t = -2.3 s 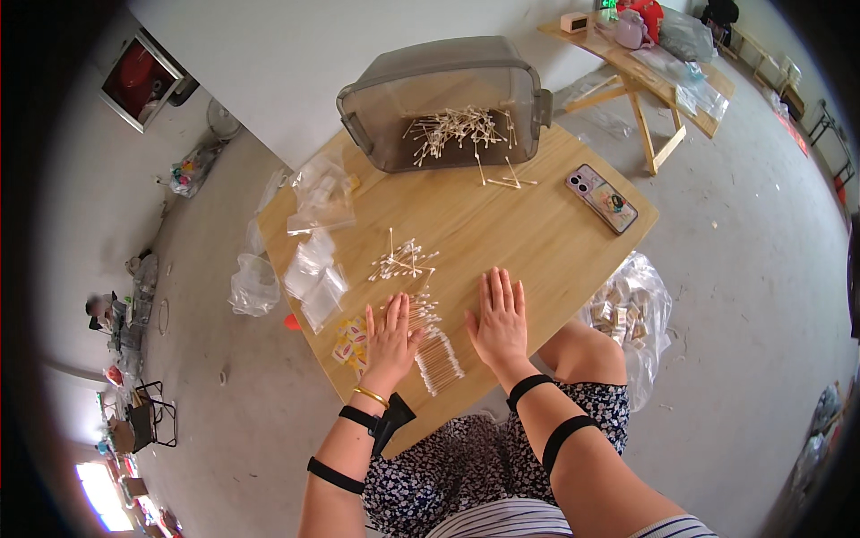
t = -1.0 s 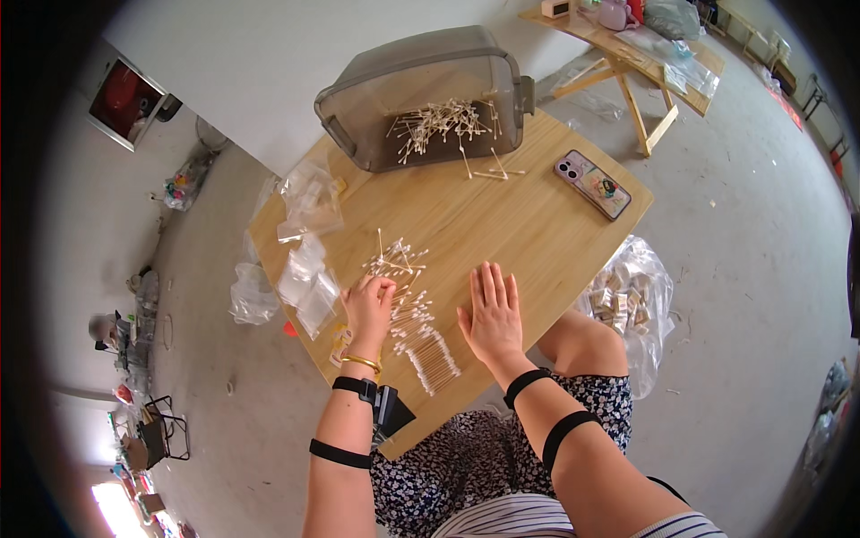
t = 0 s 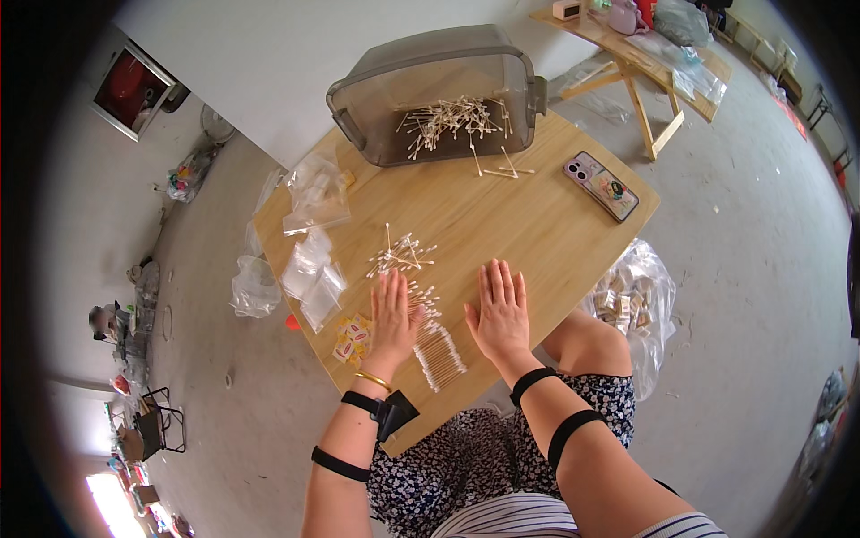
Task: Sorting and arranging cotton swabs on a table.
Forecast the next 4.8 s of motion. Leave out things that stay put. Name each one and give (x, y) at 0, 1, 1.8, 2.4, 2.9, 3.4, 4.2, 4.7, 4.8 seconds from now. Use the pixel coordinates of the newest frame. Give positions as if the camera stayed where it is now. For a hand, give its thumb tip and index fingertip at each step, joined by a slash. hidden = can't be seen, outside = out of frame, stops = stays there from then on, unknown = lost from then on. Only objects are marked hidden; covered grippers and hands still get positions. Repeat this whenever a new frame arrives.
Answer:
left hand: (423, 308)/(401, 277) (438, 306)/(402, 272) (406, 310)/(379, 287) (415, 300)/(391, 276) (458, 308)/(413, 279) (451, 309)/(407, 275) (436, 303)/(403, 263) (452, 345)/(417, 303) (451, 348)/(419, 305)
right hand: (469, 304)/(487, 267) (468, 306)/(486, 267) (462, 288)/(457, 280) (430, 287)/(414, 269) (484, 309)/(493, 270) (477, 311)/(490, 273) stops

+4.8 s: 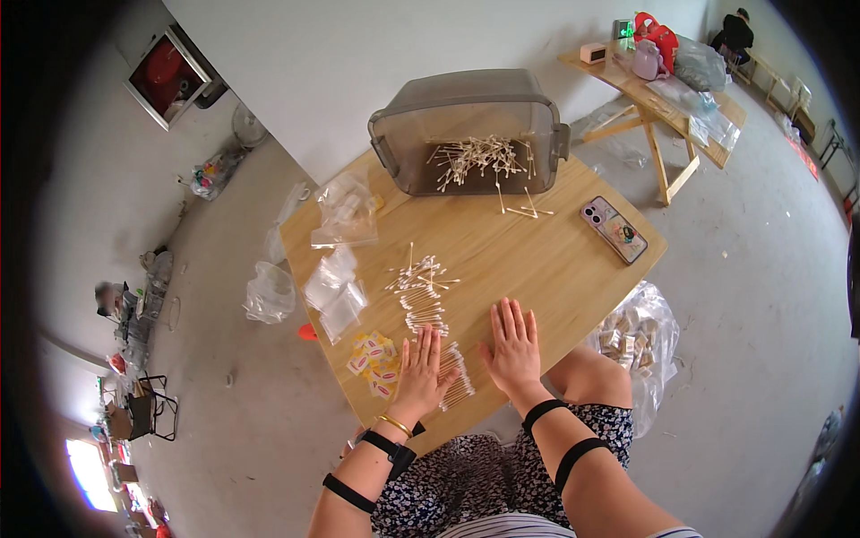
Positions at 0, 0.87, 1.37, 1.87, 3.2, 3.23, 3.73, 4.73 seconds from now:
bunch of wooden cotton swabs: (435, 348) hidden hidden (426, 348) (416, 335) (414, 336) (420, 344) (445, 352)

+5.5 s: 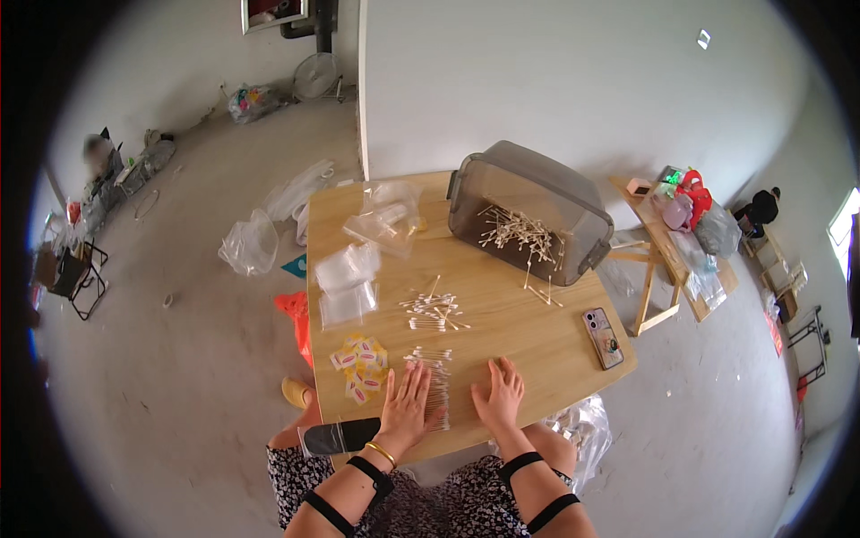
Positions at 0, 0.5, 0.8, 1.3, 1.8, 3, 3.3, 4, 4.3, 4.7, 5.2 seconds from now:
right hand: (473, 383)/(490, 359) (440, 371)/(441, 348) (441, 373)/(441, 348) (443, 368)/(438, 350) (453, 370)/(458, 343) (465, 361)/(459, 344) (443, 358)/(440, 337) (462, 394)/(487, 368) (458, 393)/(485, 368) stops

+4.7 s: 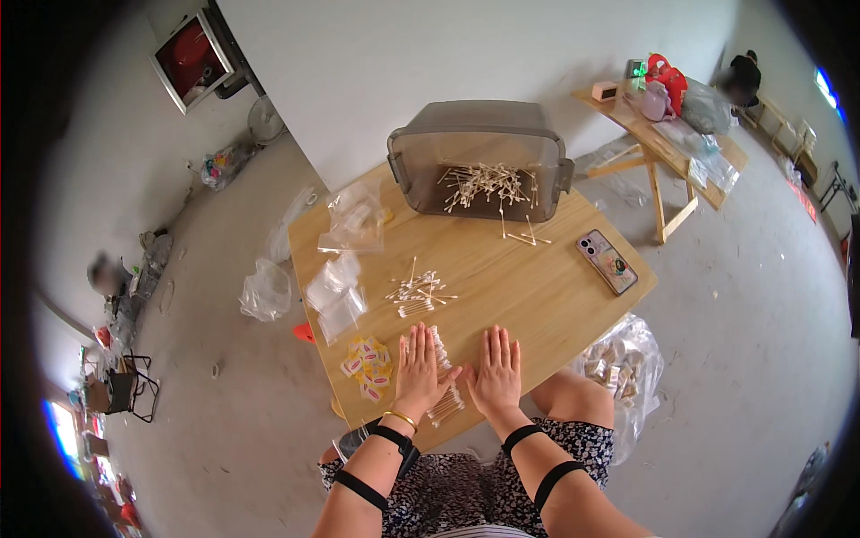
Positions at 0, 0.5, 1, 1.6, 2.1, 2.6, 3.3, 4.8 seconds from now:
left hand: (462, 369)/(426, 329) (453, 373)/(426, 335) (454, 359)/(422, 321) (458, 380)/(427, 339) (430, 395)/(411, 360) (436, 380)/(431, 377) (461, 406)/(439, 373) (461, 414)/(411, 379)

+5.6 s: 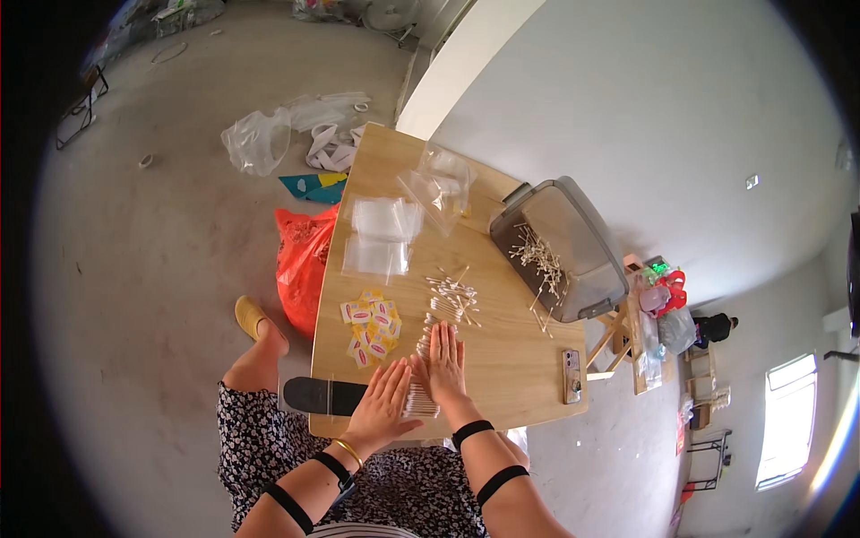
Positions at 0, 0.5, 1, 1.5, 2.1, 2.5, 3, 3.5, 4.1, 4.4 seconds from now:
right hand: (412, 357)/(438, 325) (412, 353)/(439, 323) (413, 356)/(435, 324) (429, 348)/(451, 323) (449, 331)/(452, 328) (444, 335)/(446, 328) (411, 350)/(441, 320) (410, 357)/(438, 326) unknown

